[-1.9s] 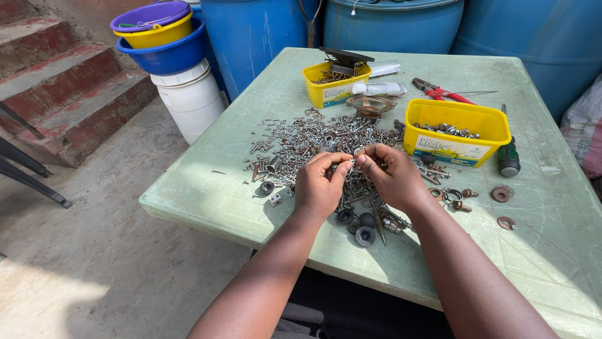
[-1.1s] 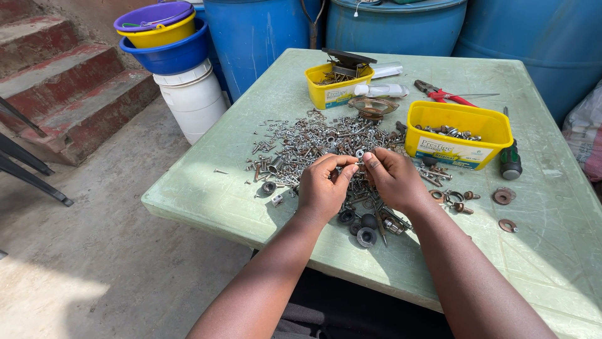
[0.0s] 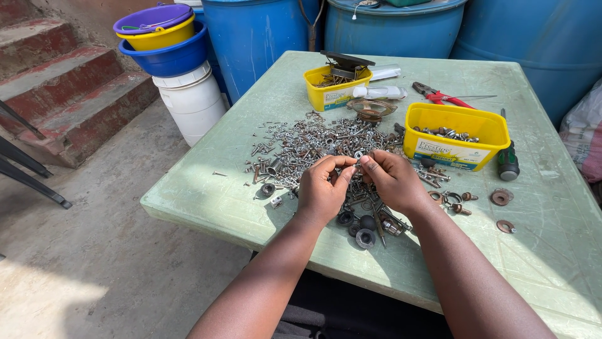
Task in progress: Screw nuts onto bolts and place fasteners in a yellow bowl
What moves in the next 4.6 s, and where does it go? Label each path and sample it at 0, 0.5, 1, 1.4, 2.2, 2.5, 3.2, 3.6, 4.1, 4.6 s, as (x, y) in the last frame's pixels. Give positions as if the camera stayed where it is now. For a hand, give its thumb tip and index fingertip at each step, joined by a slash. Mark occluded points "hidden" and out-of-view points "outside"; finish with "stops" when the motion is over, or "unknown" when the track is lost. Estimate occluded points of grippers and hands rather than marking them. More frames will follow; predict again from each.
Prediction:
right hand: (368, 156)/(360, 170) (368, 154)/(360, 172) (366, 155)/(363, 174) (363, 159)/(359, 175) (364, 159)/(358, 175) (361, 163)/(357, 169) (360, 167)/(358, 166) (361, 165)/(359, 164) stops

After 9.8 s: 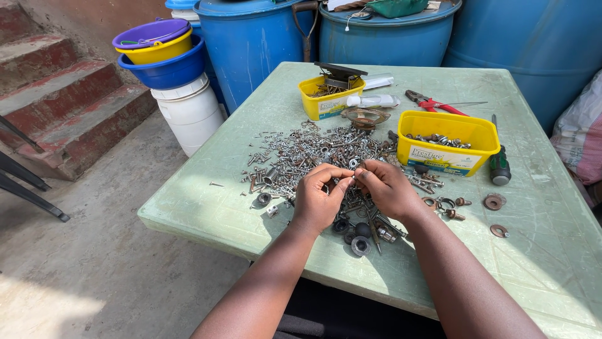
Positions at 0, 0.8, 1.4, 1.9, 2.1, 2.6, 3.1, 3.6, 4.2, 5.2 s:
small silver bolt: (354, 175) (352, 175) (353, 177) (350, 172) (407, 138) hidden hidden hidden hidden hidden
small metal nut: (356, 174) (354, 174) (355, 177) (353, 173) (408, 138) hidden hidden hidden hidden hidden
left hand: (349, 176)/(355, 172) (347, 176)/(353, 172) (349, 177)/(354, 173) (346, 174)/(349, 169) (347, 175)/(351, 171) (318, 159)/(325, 153) (256, 168)/(259, 166) (253, 165)/(257, 165) (277, 139)/(282, 141) (249, 134)/(255, 140)
right hand: (362, 170)/(355, 181) (360, 170)/(355, 181) (359, 175)/(355, 184) (358, 172)/(356, 175) (408, 140)/(398, 144) (382, 159)/(378, 156) (366, 174)/(366, 171) (335, 164)/(333, 160) (319, 157)/(315, 157) (338, 151)/(334, 151)

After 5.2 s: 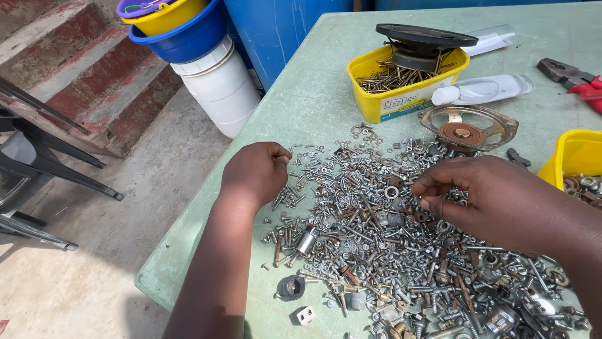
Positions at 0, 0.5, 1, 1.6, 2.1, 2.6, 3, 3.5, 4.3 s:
left hand: (280, 158)/(291, 161) (280, 154)/(293, 150) (307, 157)/(315, 152) (323, 154)/(323, 155) (338, 164)/(336, 156) (326, 151)/(335, 143) (333, 163)/(336, 152) (325, 154)/(335, 144) (332, 159)/(339, 151)
right hand: (426, 204)/(417, 196) (425, 205)/(416, 201) (421, 210)/(414, 210) (429, 205)/(421, 202) (409, 202)/(410, 192) (400, 208)/(392, 193) stops

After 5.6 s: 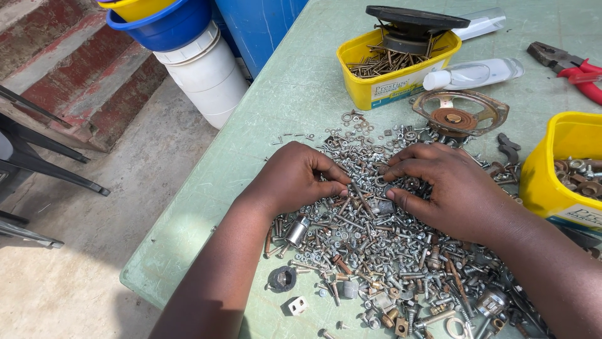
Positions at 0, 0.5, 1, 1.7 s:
tiny silver nut: (349, 187) (352, 175) (378, 175) (373, 171)
left hand: (349, 191)/(351, 183) (352, 178)/(353, 172) (377, 181)/(378, 168) (372, 176)/(380, 164)
right hand: (390, 195)/(383, 180) (389, 194)/(383, 180) (378, 196)/(376, 184) (384, 182)/(386, 169)

